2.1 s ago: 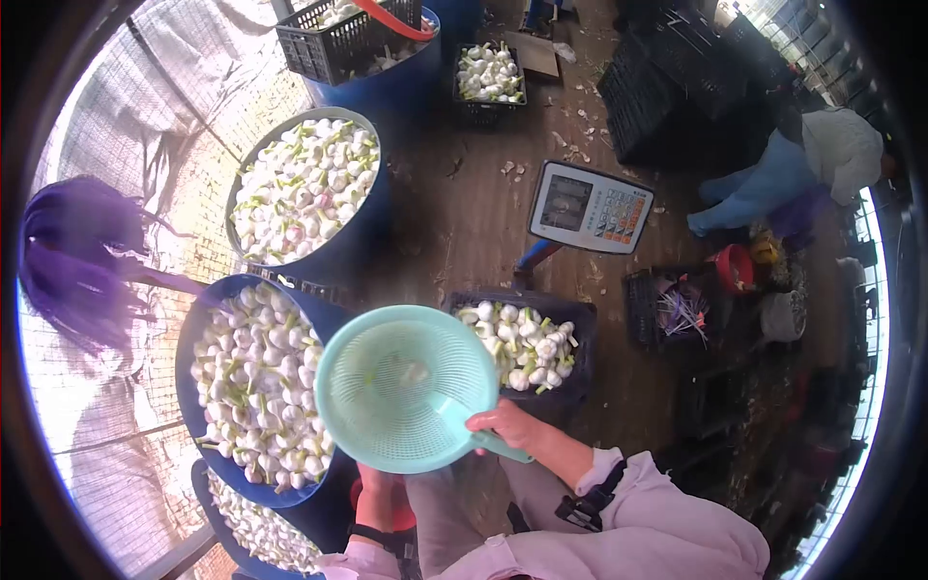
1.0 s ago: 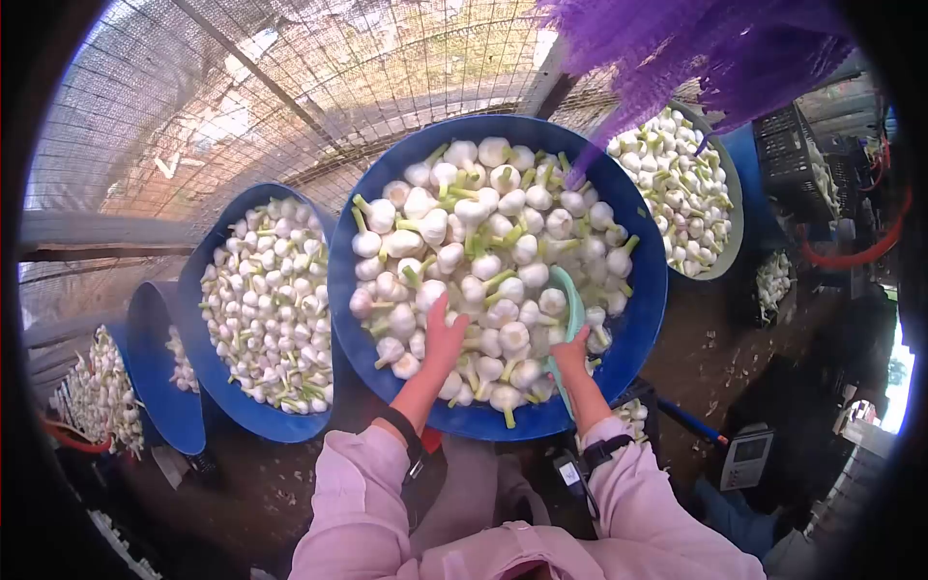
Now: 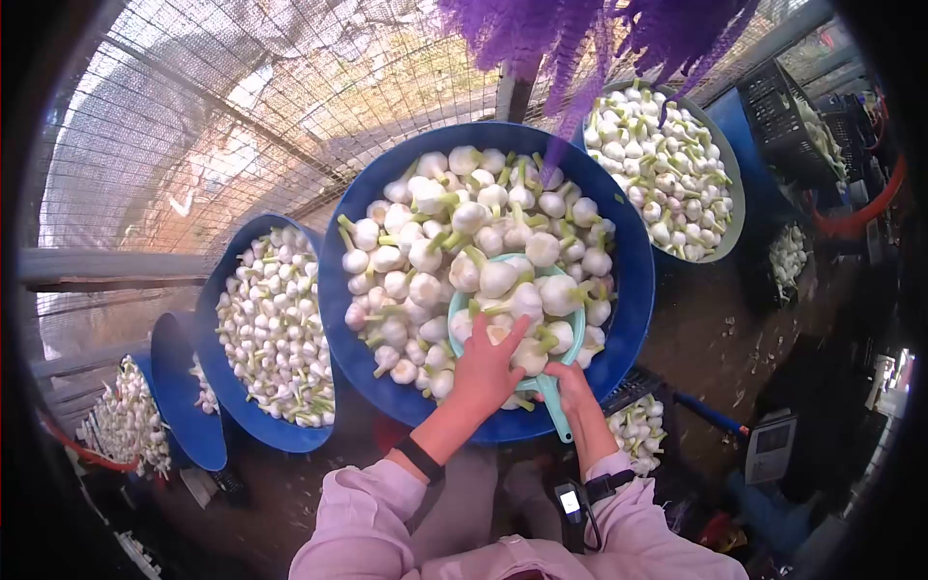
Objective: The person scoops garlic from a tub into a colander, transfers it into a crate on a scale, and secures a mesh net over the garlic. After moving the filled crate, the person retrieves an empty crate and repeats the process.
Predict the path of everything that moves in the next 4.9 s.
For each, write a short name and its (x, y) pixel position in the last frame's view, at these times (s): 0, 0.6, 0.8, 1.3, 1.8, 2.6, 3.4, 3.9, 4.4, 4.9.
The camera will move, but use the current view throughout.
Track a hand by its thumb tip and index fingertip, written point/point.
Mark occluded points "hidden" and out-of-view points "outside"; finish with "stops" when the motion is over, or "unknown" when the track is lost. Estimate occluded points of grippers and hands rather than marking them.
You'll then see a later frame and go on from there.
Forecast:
mint green plastic colander: (516, 322) (647, 433) (678, 485) (693, 488) (687, 521) (626, 413) (519, 334) stops
scoopful of garlic bulbs: (513, 302) (651, 432) (676, 475) (644, 443) hidden hidden hidden hidden hidden hidden
left hand: (519, 371)/(527, 320) (652, 506)/(686, 486) (659, 516)/(685, 497) (615, 455)/(606, 433) (607, 459)/(606, 440) (595, 499)/(592, 500) (524, 396)/(507, 389) (605, 482)/(594, 458) (614, 513)/(613, 494) (600, 497)/(594, 484)
right hand: (545, 364)/(543, 343) (645, 487)/(648, 467) (665, 518)/(670, 502) (672, 511)/(693, 508) (665, 547)/(670, 538) (631, 489)/(653, 460) (644, 478)/(653, 469) (629, 481)/(639, 473) (638, 474)/(642, 474) (629, 486)/(630, 485)

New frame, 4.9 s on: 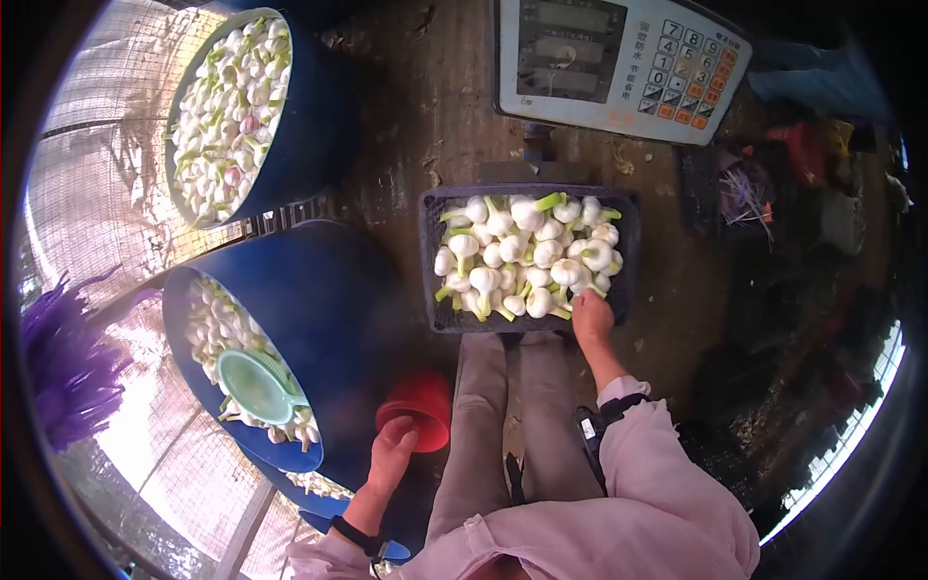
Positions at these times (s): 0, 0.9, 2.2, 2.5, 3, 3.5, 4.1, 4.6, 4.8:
purple mesh net bag: (528, 260) (528, 260) (528, 260) (528, 260) (552, 253) (568, 248) (502, 277) (514, 282) (534, 280)
left hand: (415, 435)/(411, 418) (416, 430)/(415, 418) (588, 498)/(562, 460) (643, 187)/(638, 176) (617, 192)/(605, 191) (635, 175)/(632, 172) (590, 342)/(586, 339) (607, 335)/(607, 331) (613, 339)/(618, 338)
right hand: (575, 303)/(580, 296) (569, 225)/(572, 227) (747, 287)/(739, 266) (648, 221)/(646, 216) (635, 209)/(629, 212) (648, 201)/(652, 205) (621, 313)/(619, 294) (615, 332)/(618, 333) (635, 343)/(640, 347)

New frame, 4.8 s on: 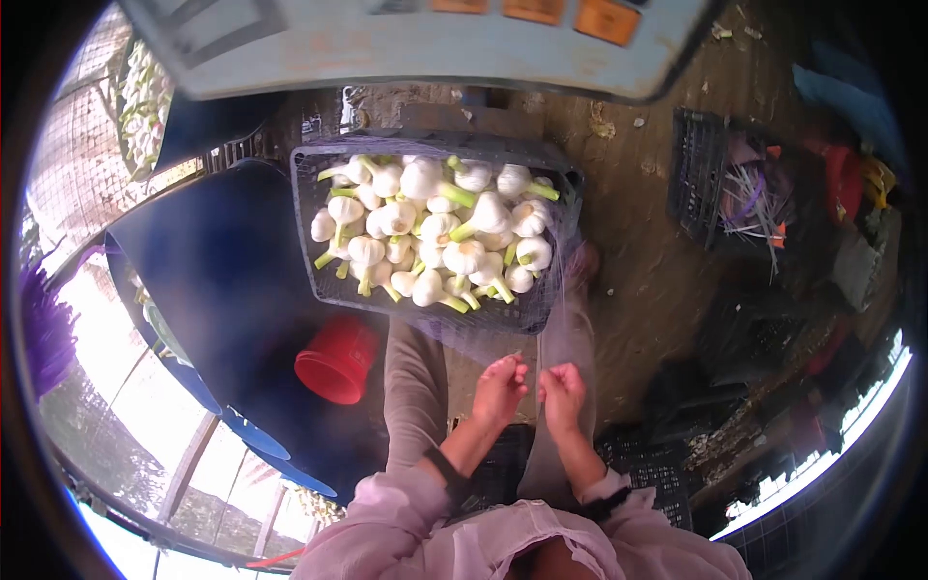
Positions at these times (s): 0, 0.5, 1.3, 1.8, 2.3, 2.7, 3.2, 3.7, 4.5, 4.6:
purple mesh net bag: (447, 252) (392, 225) (358, 208) (424, 223) (464, 224) (396, 229) (417, 220) (420, 218) (403, 225) (398, 222)
left hand: (509, 357)/(517, 356) (290, 244)/(287, 235) (272, 187)/(274, 187) (304, 260)/(319, 248) (319, 270)/(322, 273) (283, 306)/(283, 307) (261, 301)/(268, 310) (255, 302)/(261, 311) (283, 315)/(283, 324) (298, 331)/(294, 339)
right hand: (540, 368)/(545, 374) (360, 159)/(370, 139) (296, 139)/(297, 134) (354, 321)/(355, 322) (369, 321)/(367, 322) (346, 367)/(344, 372) (331, 265)/(331, 253) (338, 260)/(342, 248) (355, 354)/(357, 325) (376, 302)/(370, 278)

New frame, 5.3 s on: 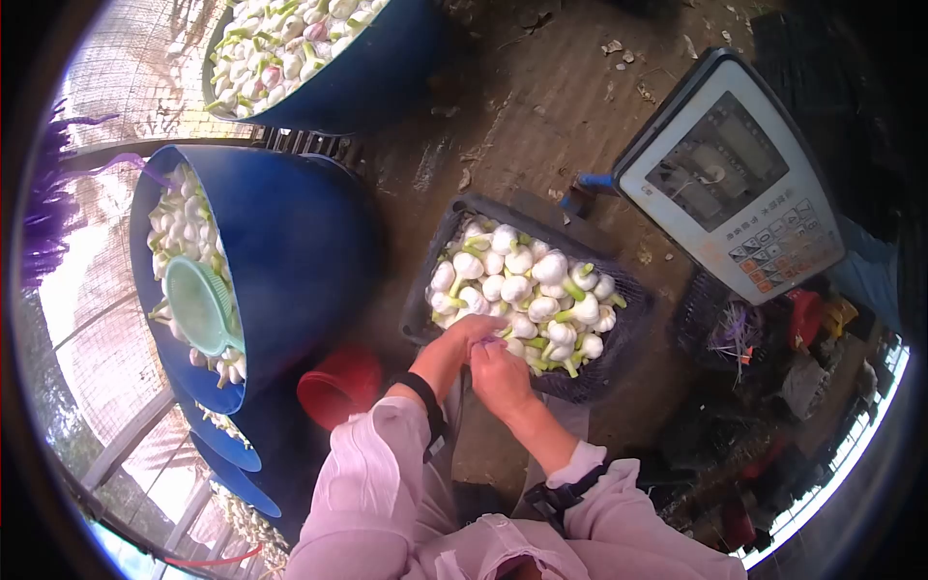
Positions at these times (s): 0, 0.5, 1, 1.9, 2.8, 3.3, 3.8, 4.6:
purple mesh net bag: (523, 307) (528, 314) (538, 325) (533, 314) (526, 309) (538, 320) stops
white tie strip: hidden hidden hidden hidden hidden (748, 346) (734, 379) (591, 369)
left hand: (500, 324)/(499, 330) (520, 315)/(529, 340) (529, 339)/(523, 348) (545, 356)/(533, 351) (519, 339)/(519, 345) (531, 344)/(529, 349) (532, 357)/(525, 361) (546, 364)/(543, 372)
right hand: (484, 355)/(485, 356) (542, 347)/(538, 336) (595, 362)/(609, 338) (539, 331)/(529, 345) (522, 373)/(518, 363) (751, 349)/(749, 351) (729, 402)/(728, 399) (517, 382)/(515, 384)

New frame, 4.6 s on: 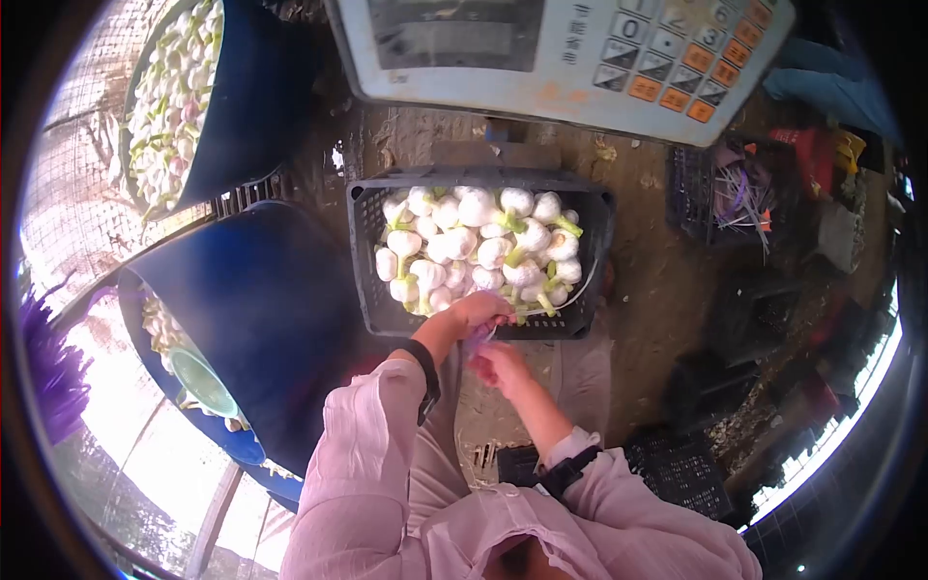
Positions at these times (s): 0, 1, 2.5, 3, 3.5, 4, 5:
white tie strip: (568, 300) (447, 300) hidden (466, 356) (538, 335) (528, 315) (523, 311)
left hand: (514, 312)/(513, 321) (510, 285)/(504, 295) (516, 308)/(510, 321) (507, 294)/(500, 311) (515, 308)/(509, 320) (508, 292)/(504, 305) (502, 318)/(514, 305)
right hand: (492, 340)/(491, 344) (504, 345)/(504, 342) (492, 311)/(494, 313) (510, 339)/(507, 332) (564, 309)/(563, 307) (524, 324)/(519, 316) (539, 297)/(540, 294)

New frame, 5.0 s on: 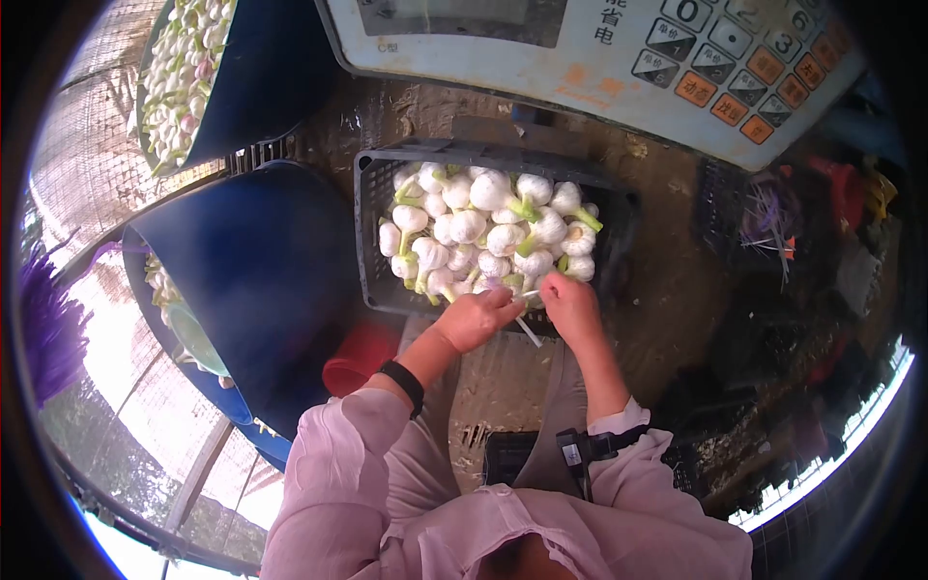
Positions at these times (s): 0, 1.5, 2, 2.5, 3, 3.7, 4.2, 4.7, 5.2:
black plastic crate of garlic: (492, 236) (492, 236) (490, 241) (512, 456) (643, 556) outside outside (658, 574) (663, 579)
purple mesh net bag: (492, 246) (494, 250) (496, 257) (510, 501) (631, 572) outside outside (659, 579) outside
white tie strip: (525, 307) (500, 281) (492, 374) (475, 511) outside outside outside outside outside
left hand: (502, 313)/(516, 301) (482, 278)/(481, 270) (376, 224)/(376, 224) (276, 456)/(263, 408) outside/(653, 576) (724, 577)/(723, 578) outside/(688, 578) (684, 570)/(690, 564) (696, 579)/(704, 567)
right hand: (544, 295)/(546, 292) (522, 306)/(530, 306) (602, 259)/(608, 263) (627, 497)/(619, 495) (646, 574)/(640, 567) outside outside outside outside

